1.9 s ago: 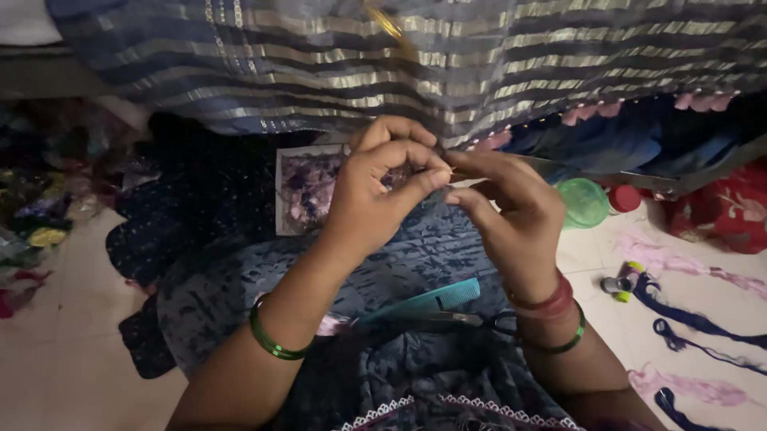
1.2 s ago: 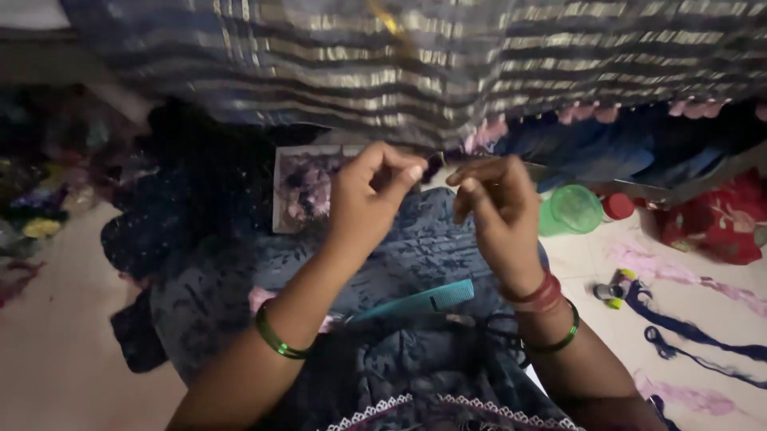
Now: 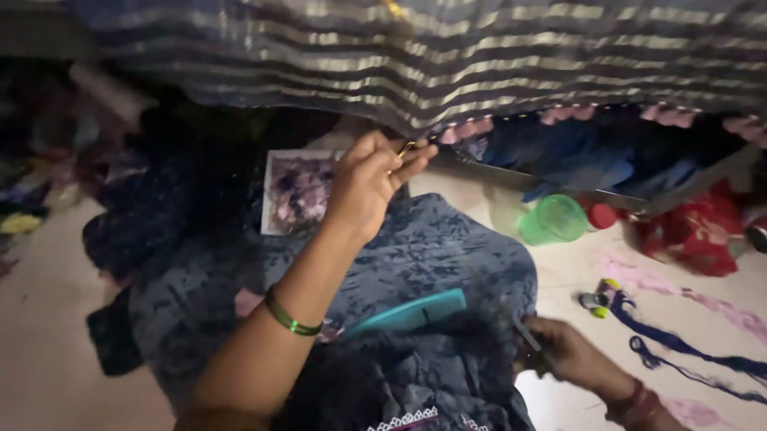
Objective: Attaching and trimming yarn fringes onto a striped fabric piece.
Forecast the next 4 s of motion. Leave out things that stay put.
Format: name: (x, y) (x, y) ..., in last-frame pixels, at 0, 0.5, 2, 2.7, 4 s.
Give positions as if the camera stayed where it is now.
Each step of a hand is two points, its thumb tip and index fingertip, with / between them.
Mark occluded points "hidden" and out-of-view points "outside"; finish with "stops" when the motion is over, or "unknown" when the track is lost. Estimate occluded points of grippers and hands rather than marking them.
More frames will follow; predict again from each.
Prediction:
black-handled scissors: (523, 332) (481, 225) (481, 167) (452, 266) (444, 265)
grey-blue fabric with gold stripes: (419, 60) (419, 61) (438, 56) (402, 65) (370, 105)
left hand: (394, 155)/(389, 161) (391, 161)/(387, 166) (419, 157)/(425, 158) (363, 168)/(375, 167) (432, 128)/(434, 128)
right hand: (532, 359)/(521, 351) (505, 291)/(518, 286) (496, 223)/(513, 177) (499, 298)/(489, 286) (614, 293)/(613, 295)

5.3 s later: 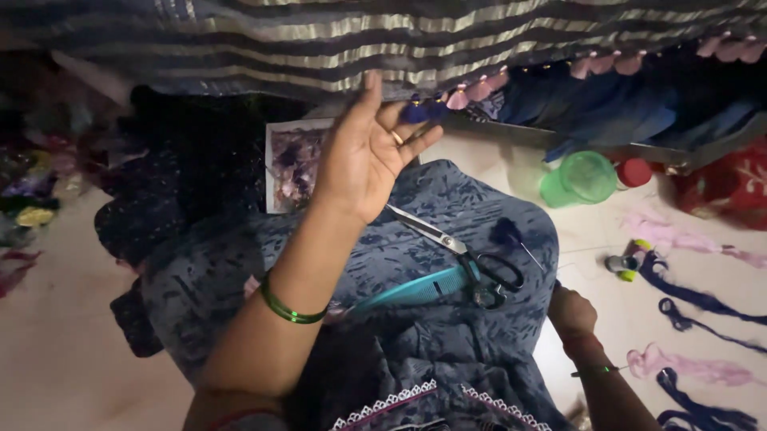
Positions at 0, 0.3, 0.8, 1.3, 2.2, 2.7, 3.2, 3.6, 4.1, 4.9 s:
needle with navy yarn: hidden (585, 249) (536, 193) (503, 192) (377, 189) (391, 142) (418, 158) (402, 187) (396, 192) (397, 195)
left hand: (366, 82)/(401, 87) (388, 145)/(401, 130) (336, 183)/(352, 180) (369, 183)/(380, 182) (367, 169)/(375, 166) (352, 183)/(303, 120) (357, 211)/(350, 205) (395, 233)/(394, 234) (398, 186)/(406, 185) (377, 198)/(381, 181)
right hand: (553, 292)/(558, 299) (616, 254)/(622, 271) (572, 221)/(578, 211) (540, 225)/(541, 221) (392, 200)/(391, 168) (388, 125)/(403, 112) (466, 100)/(479, 112) (440, 112)/(448, 134) (406, 156)/(412, 146) (411, 163)/(416, 157)

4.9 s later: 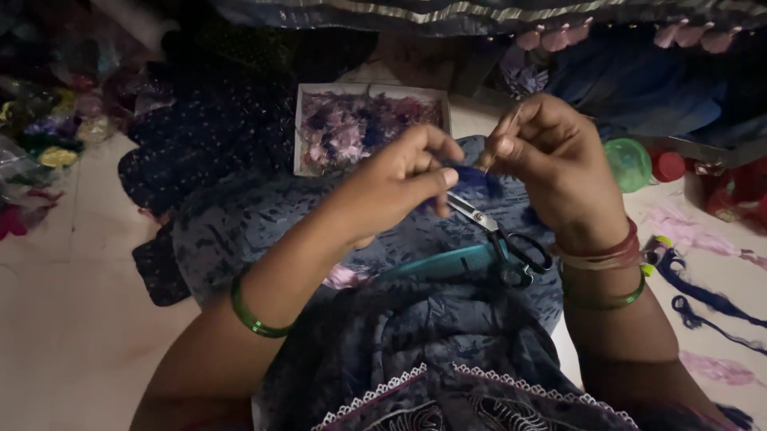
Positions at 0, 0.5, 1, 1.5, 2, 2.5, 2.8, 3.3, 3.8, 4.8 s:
grey-blue fabric with gold stripes: (479, 16) (479, 16) (479, 16) (477, 8) (480, 16) (477, 7) outside outside outside outside
needle with navy yarn: (477, 175) (484, 177) (494, 172) (473, 130) (473, 134) (462, 144) (445, 155) (464, 131) (486, 122) (519, 82)
left hand: (454, 176)/(459, 159) (428, 135)/(425, 98) (457, 105)/(456, 92) (459, 104)/(459, 110) (465, 119)/(454, 130) (461, 113)/(470, 129) (451, 103)/(454, 132) (465, 84)/(470, 109) (476, 89)/(473, 136) (471, 97)/(486, 115)
right hand: (500, 144)/(505, 138) (519, 147)/(523, 136) (520, 147)/(526, 141) (479, 110)/(473, 107) (499, 121)/(500, 106) (484, 124)/(486, 126) (464, 145)/(469, 137) (512, 83)/(532, 79) (545, 69)/(556, 70) (629, 67)/(629, 49)

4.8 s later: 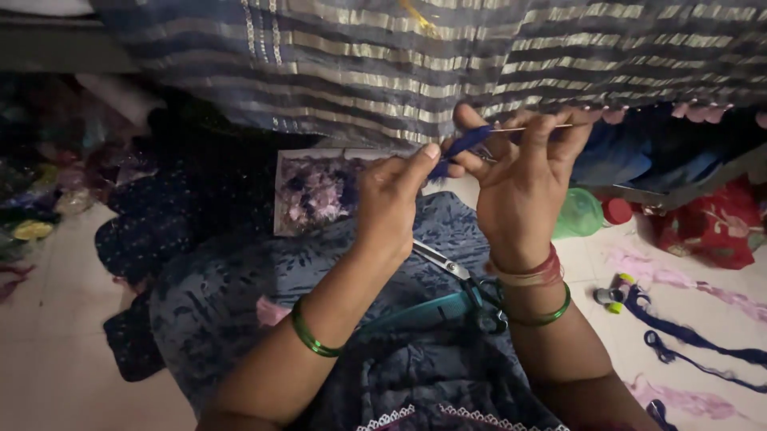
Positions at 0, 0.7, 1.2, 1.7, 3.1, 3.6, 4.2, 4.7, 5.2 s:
grey-blue fabric with gold stripes: (437, 69) (428, 70) (448, 78) (448, 78) (448, 78) (448, 78) (443, 80) (429, 85) (445, 81)
needle with navy yarn: (512, 255) (512, 255) (512, 255) (514, 261) (450, 239) (453, 240) (463, 211) (450, 192) hidden
left hand: (432, 151)/(447, 165) (400, 150)/(398, 142) (378, 163)/(367, 130) (424, 231)/(428, 228) (432, 245)/(440, 238) (405, 177)/(387, 131) (429, 160)/(430, 178) (429, 175)/(438, 184) (440, 186)/(441, 197)
right hand: (552, 126)/(551, 112) (558, 247)/(557, 249) (607, 205)/(615, 201) (532, 269)/(534, 271) (456, 228)/(451, 225) (465, 227)/(464, 223) (472, 186)/(468, 181) (447, 171)/(440, 173) (469, 182)/(471, 185)

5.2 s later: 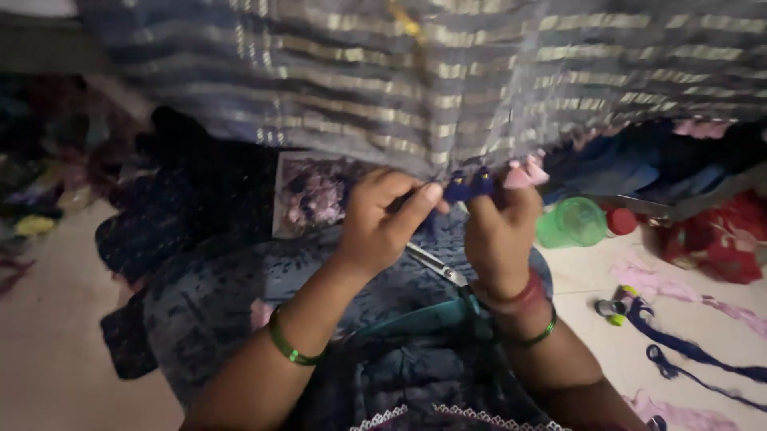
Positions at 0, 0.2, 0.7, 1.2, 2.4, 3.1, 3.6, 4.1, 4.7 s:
teal comb: (415, 320) (415, 320) (415, 320) (415, 320) (415, 320) (415, 320) (415, 320) (395, 315) (454, 187)
grey-blue fabric with gold stripes: (443, 86) (460, 83) (483, 81) (493, 82) (447, 99) (414, 94) hidden hidden (440, 131)
needle with navy yarn: hidden hidden hidden (481, 178) (406, 183) hidden hidden hidden hidden
left hand: (438, 193)/(439, 205) (436, 191)/(430, 195) (449, 189)/(450, 191) (456, 189)/(447, 193) (398, 177)/(404, 178) (403, 176)/(402, 166) (434, 142)/(429, 148) (429, 140)/(442, 153) (435, 156)/(436, 154)
right hand: (468, 190)/(470, 193) (459, 181)/(464, 161) (486, 161)/(500, 167) (533, 142)/(544, 141) (604, 206)/(612, 207) (424, 150)/(410, 144) (429, 213)/(429, 204) (419, 314)/(416, 303) (484, 199)/(477, 176)

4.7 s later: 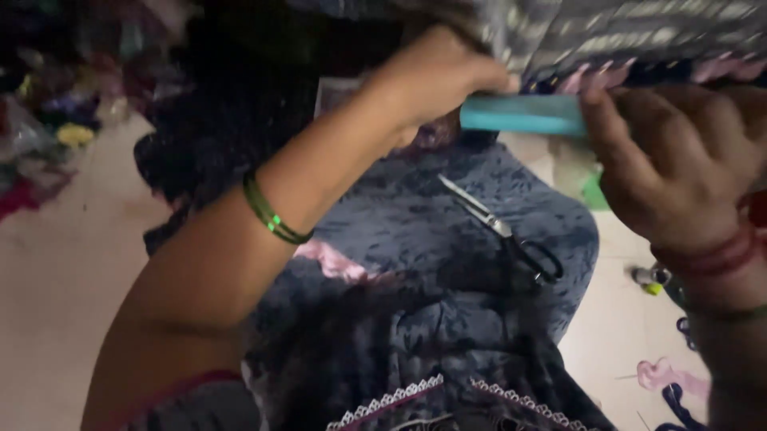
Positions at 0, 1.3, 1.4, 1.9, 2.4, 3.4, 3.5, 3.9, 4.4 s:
teal comb: (557, 115) (572, 92) (551, 113) (431, 249) (451, 254) stops
grey-blue fabric with gold stripes: (563, 30) outside outside outside outside outside outside outside outside
left hand: (514, 83)/(513, 82) (499, 81)/(490, 89) (499, 80)/(489, 90) (495, 87)/(481, 103) (483, 111)/(492, 116) (507, 106)/(511, 114) (504, 107)/(507, 112) (504, 104)/(496, 107) (490, 83)/(498, 89)
right hand: (572, 141)/(573, 110) (563, 108)/(542, 86) (564, 114)/(532, 93) (477, 222)/(467, 193) (510, 109)/(510, 103) (532, 122)/(529, 122) (604, 78)/(612, 67) outside (566, 191)/(554, 182)

